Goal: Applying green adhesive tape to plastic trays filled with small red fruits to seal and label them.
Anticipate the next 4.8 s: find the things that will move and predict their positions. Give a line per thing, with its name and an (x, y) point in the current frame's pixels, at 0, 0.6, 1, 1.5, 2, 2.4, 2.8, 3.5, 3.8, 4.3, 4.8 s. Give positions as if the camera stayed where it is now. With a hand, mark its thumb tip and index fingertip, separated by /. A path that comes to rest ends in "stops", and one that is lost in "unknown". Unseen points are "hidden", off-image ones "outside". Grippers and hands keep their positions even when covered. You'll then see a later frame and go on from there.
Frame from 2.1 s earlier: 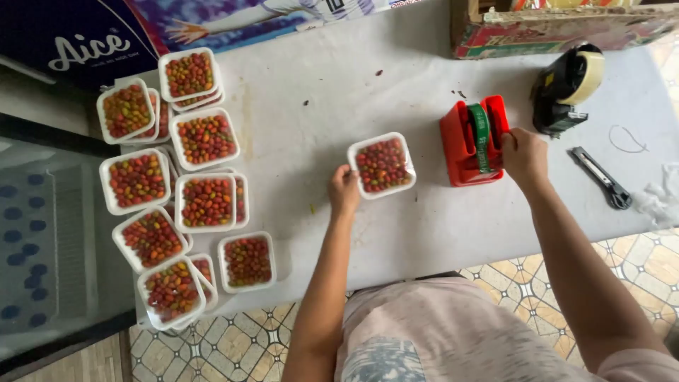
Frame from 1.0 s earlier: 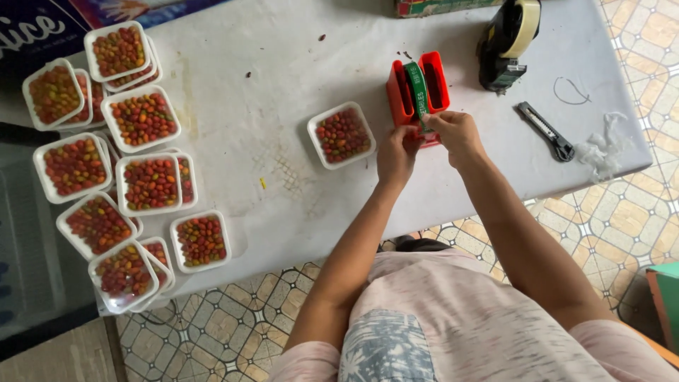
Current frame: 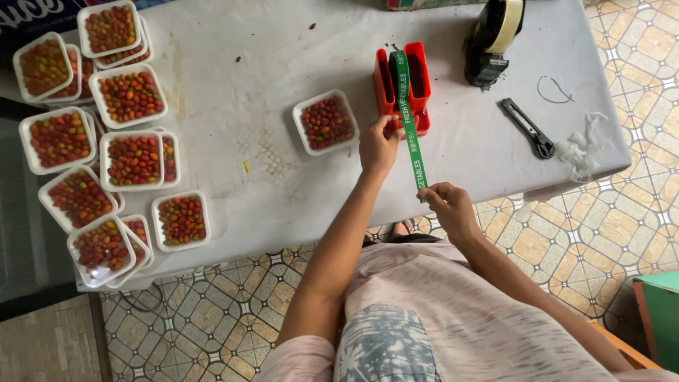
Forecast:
green printed tape strip: (416, 161) (415, 172) (415, 173) (415, 173) (414, 175) (391, 166) (346, 148) (333, 126) (335, 126) (335, 128) (334, 132)
left hand: (405, 130)/(397, 118) (404, 129)/(397, 119) (405, 127)/(410, 131) (416, 126)/(415, 133) (416, 130)/(408, 145) (383, 130)/(383, 123) (336, 120)/(326, 104) (320, 90)/(318, 89) (323, 93)/(320, 91) (327, 98)/(320, 102) (329, 98)/(322, 108)
right hand: (421, 189)/(423, 197) (420, 209)/(424, 215) (421, 213)/(424, 219) (419, 212)/(422, 218) (417, 209)/(418, 218) (402, 207)/(401, 214) (365, 187)/(366, 195) (343, 159)/(343, 168) stops

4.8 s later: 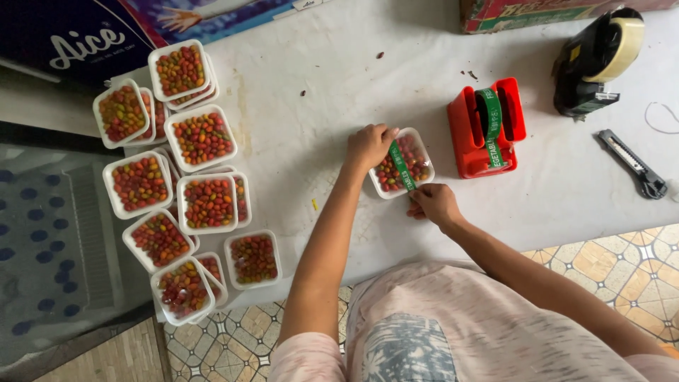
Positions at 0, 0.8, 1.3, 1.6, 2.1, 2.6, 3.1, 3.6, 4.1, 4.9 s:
white tray of small red fruits: (400, 163) (398, 154) (401, 160) (415, 170) (395, 125) (428, 26) (422, 16) (418, 26) stops
white tray of small red fruits: (179, 70) (179, 70) (179, 70) (179, 70) (179, 70) (179, 70) (179, 70) (179, 70) (182, 70) (360, 127)
green printed tape strip: (401, 166) (397, 159) (398, 166) (411, 175) (393, 122) (424, 22) (413, 18) (419, 22) stops
left hand: (397, 131)/(387, 139) (382, 114)/(385, 130) (382, 119)/(391, 133) (399, 125)/(403, 151) (351, 110)/(367, 126) (320, 135)/(335, 135) (326, 154)/(335, 156) (329, 153)/(332, 155) (328, 148)/(328, 153) (321, 150)/(336, 150)
right hand: (413, 193)/(411, 199) (413, 193)/(413, 195) (414, 201)/(420, 202) (416, 213)/(426, 202) (425, 116)/(411, 117) (454, 11)/(448, 20) (417, 25)/outside (359, 32)/outside (231, 73)/(234, 74) (400, 134)/(401, 132)

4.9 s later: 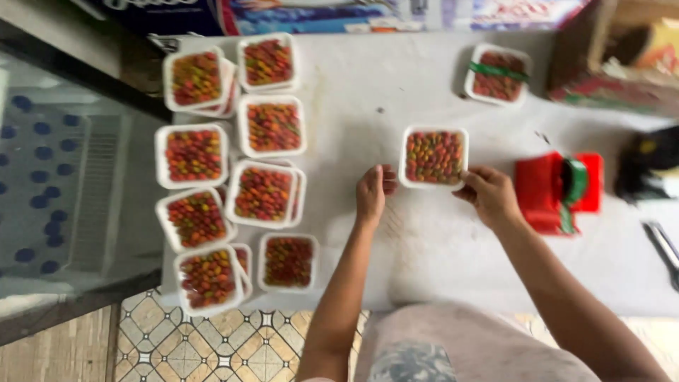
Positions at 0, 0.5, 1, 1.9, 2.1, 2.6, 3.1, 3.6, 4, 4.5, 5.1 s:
white tray of small red fruits: (434, 157) (452, 212) (467, 219) stops
green printed tape strip: hidden hidden hidden (592, 297) (584, 298) (577, 296) (559, 293) (483, 225) (467, 215) (471, 221) (473, 224)
left hand: (378, 167)/(390, 170) (425, 224)/(419, 220) (546, 245)/(544, 222) (549, 235)/(543, 220) (549, 237)/(537, 244) (563, 241)/(550, 239) (532, 243)/(531, 243) (460, 176)/(459, 173) (450, 172)/(447, 169) (465, 182)/(454, 181) (475, 175)/(453, 188)
right hand: (462, 172)/(461, 170) (479, 222)/(477, 215) (585, 222)/(578, 221) (569, 321)/(564, 326) (563, 328)/(561, 333) (553, 319)/(549, 325) (545, 318)/(538, 324) (471, 252)/(466, 254) (457, 240)/(452, 242) (459, 242)/(455, 244) (463, 240)/(459, 242)

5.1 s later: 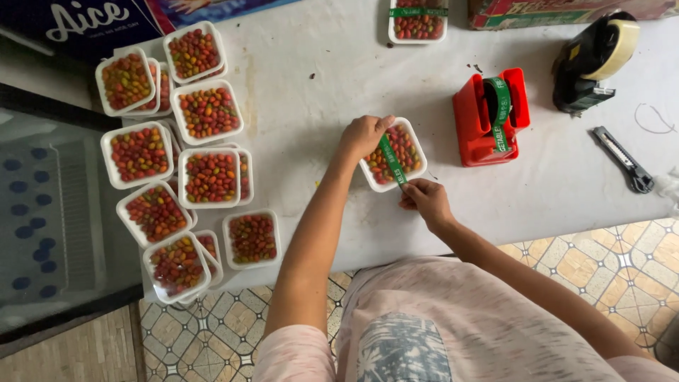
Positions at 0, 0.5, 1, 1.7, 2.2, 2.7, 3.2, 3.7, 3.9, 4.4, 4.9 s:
white tray of small red fruits: (392, 155) (402, 155) (417, 118) (423, 113) (425, 20) (408, 19) stops
white tray of small red fruits: (253, 238) (253, 238) (253, 238) (253, 238) (253, 238) (253, 238) (253, 238) (241, 238) (260, 230) (395, 170) (400, 163)
green printed tape strip: (393, 160) (398, 165) (417, 124) (422, 116) (427, 22) (407, 16) stops
left hand: (394, 117)/(384, 136) (401, 107)/(386, 141) (389, 80)/(390, 107) (391, 91)/(397, 111) (397, 5)/(394, 21) (363, 30)/(363, 33) (249, 189)/(246, 187) (238, 259)/(222, 259) (259, 257)/(251, 251) (372, 192)/(369, 186) (377, 186)/(365, 177)
right hand: (404, 184)/(403, 188) (412, 178)/(420, 168) (469, 158)/(464, 159) (450, 123)/(438, 123) (421, 168)/(415, 167) (434, 176)/(427, 174) (412, 163)/(412, 168) (274, 218)/(273, 212) (289, 212)/(288, 205) (422, 168)/(424, 161) (483, 177)/(480, 172)

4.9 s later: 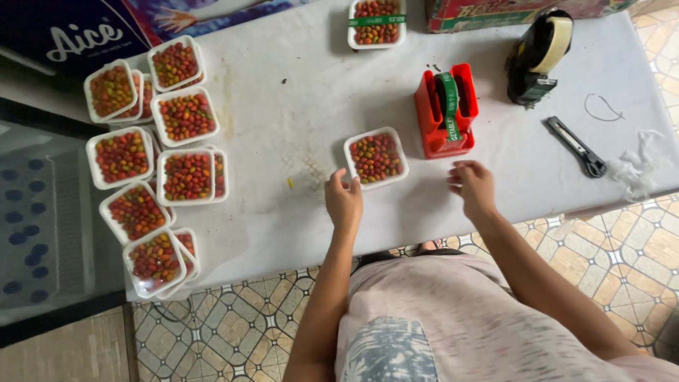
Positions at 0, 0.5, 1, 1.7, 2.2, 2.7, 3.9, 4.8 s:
green printed tape strip: hidden hidden (460, 158) (465, 177) (462, 185) (447, 187) (377, 160) (379, 158)
left hand: (356, 180)/(344, 171) (456, 143)/(448, 135) (448, 146)/(445, 135) (461, 132)/(465, 140) (465, 140)/(465, 142) (445, 153)/(445, 153) (369, 125)/(370, 126) (371, 127)/(371, 127)
right hand: (458, 167)/(455, 163) (448, 126)/(450, 125) (465, 187)/(464, 195) (469, 207)/(469, 215) (466, 213)/(466, 221) (451, 217)/(452, 226) (386, 190)/(385, 197) (388, 189)/(387, 193)

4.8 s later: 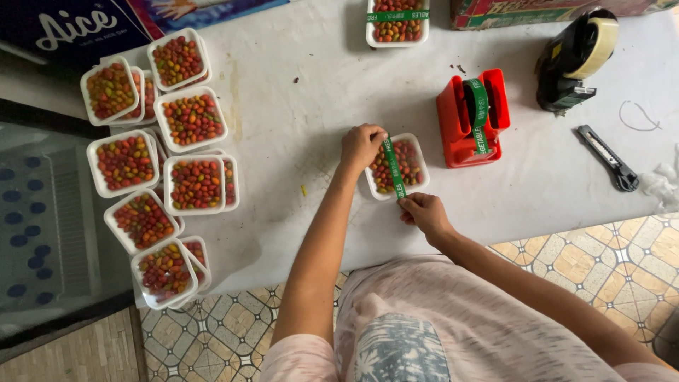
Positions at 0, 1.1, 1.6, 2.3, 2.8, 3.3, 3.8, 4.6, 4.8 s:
white tray of small red fruits: (396, 167) (398, 169) (405, 152) (427, 159) (408, 145) (331, 50) (348, 34) (324, 43) (324, 43)
green printed tape strip: (394, 168) (397, 173) (401, 159) (423, 169) (406, 154) (334, 51) (352, 33) (323, 43) (323, 43)
left hand: (386, 135)/(386, 135) (402, 136)/(389, 145) (396, 113)/(389, 131) (418, 110)/(425, 128) (394, 108)/(403, 121) (298, 38)/(306, 53) (322, 19)/(327, 40) (234, 263)/(241, 266) (188, 300)/(197, 295)
right hand: (403, 201)/(401, 205) (404, 203)/(402, 205) (418, 190)/(416, 193) (434, 189)/(437, 184) (419, 180)/(424, 179) (428, 190)/(429, 189) (439, 195)/(439, 196) (432, 182)/(431, 179) (430, 178)/(428, 175)

